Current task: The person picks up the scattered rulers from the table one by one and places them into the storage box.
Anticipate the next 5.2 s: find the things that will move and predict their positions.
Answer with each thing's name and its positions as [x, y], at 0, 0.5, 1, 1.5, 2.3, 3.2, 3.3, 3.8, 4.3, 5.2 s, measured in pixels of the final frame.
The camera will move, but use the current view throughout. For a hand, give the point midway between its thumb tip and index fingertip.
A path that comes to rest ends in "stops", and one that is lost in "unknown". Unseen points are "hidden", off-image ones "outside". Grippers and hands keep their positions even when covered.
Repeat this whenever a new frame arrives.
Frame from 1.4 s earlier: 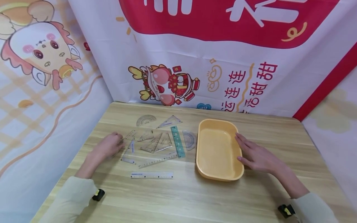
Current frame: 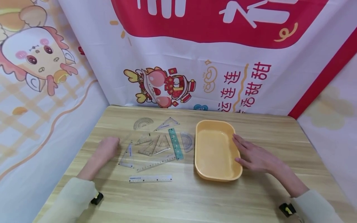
clear straight ruler: [121, 142] [123, 143] [131, 143] [141, 145] [160, 151] [185, 152] [188, 152] [201, 148] [213, 147] [225, 151]
left hand: [115, 147] [118, 145] [128, 143] [138, 144] [160, 148] [184, 149] [186, 150] [200, 146] [212, 142] [220, 147]

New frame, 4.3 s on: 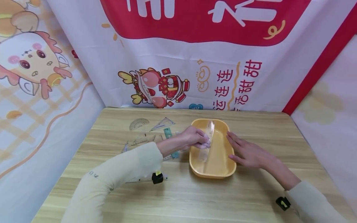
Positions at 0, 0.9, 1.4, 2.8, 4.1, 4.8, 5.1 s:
clear straight ruler: [206, 145] [218, 148] [215, 148] stops
translucent ruler with blue label: [145, 179] [145, 179] [145, 179] [145, 179] [149, 175] [151, 173] [157, 174]
left hand: [205, 140] [214, 144] [208, 145] [169, 162] [149, 175] [151, 172] [159, 175]

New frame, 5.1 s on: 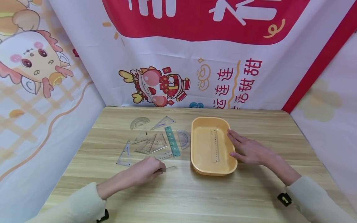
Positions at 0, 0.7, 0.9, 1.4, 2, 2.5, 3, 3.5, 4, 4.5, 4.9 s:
translucent ruler with blue label: [159, 172] [170, 171] [172, 168] [177, 158] [190, 149] [201, 144] [209, 139] [214, 140] [213, 144] [209, 143] [209, 143]
left hand: [161, 173] [175, 173] [177, 167] [179, 154] [191, 144] [202, 138] [208, 134] [212, 136] [209, 137] [205, 136] [201, 126]

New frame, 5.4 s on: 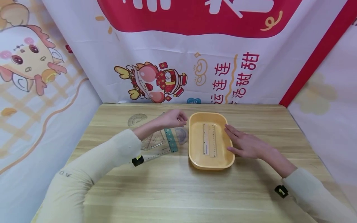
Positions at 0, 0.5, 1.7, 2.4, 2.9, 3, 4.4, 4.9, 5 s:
teal ruler: [171, 139] [171, 139] [171, 138] [170, 137] [172, 136] [173, 134] [183, 131] [195, 131] [197, 132]
left hand: [183, 123] [174, 127] [168, 136] [168, 135] [168, 134] [168, 133] [182, 131] [192, 131] [194, 131]

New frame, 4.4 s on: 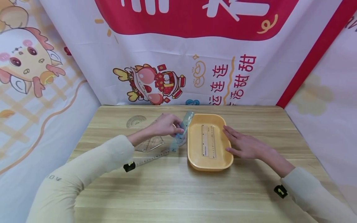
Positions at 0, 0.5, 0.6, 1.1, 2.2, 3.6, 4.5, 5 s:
teal ruler: [182, 132] [193, 132] [195, 133] [198, 137] [203, 140] stops
left hand: [180, 132] [191, 132] [193, 132] [195, 134] [200, 137] [185, 127] [182, 135] [181, 134]

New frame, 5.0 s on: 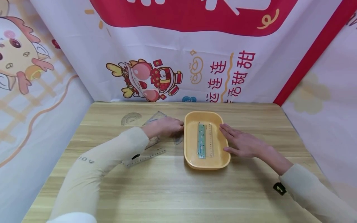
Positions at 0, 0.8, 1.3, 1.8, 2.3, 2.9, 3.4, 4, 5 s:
purple-tinted protractor: [178, 137] [175, 136] [175, 136] [176, 135] [176, 133] [173, 126] [168, 127] [172, 128] [195, 130]
left hand: [178, 132] [170, 133] [171, 132] [173, 134] [171, 133] [170, 128] [170, 127] [175, 127] [196, 133]

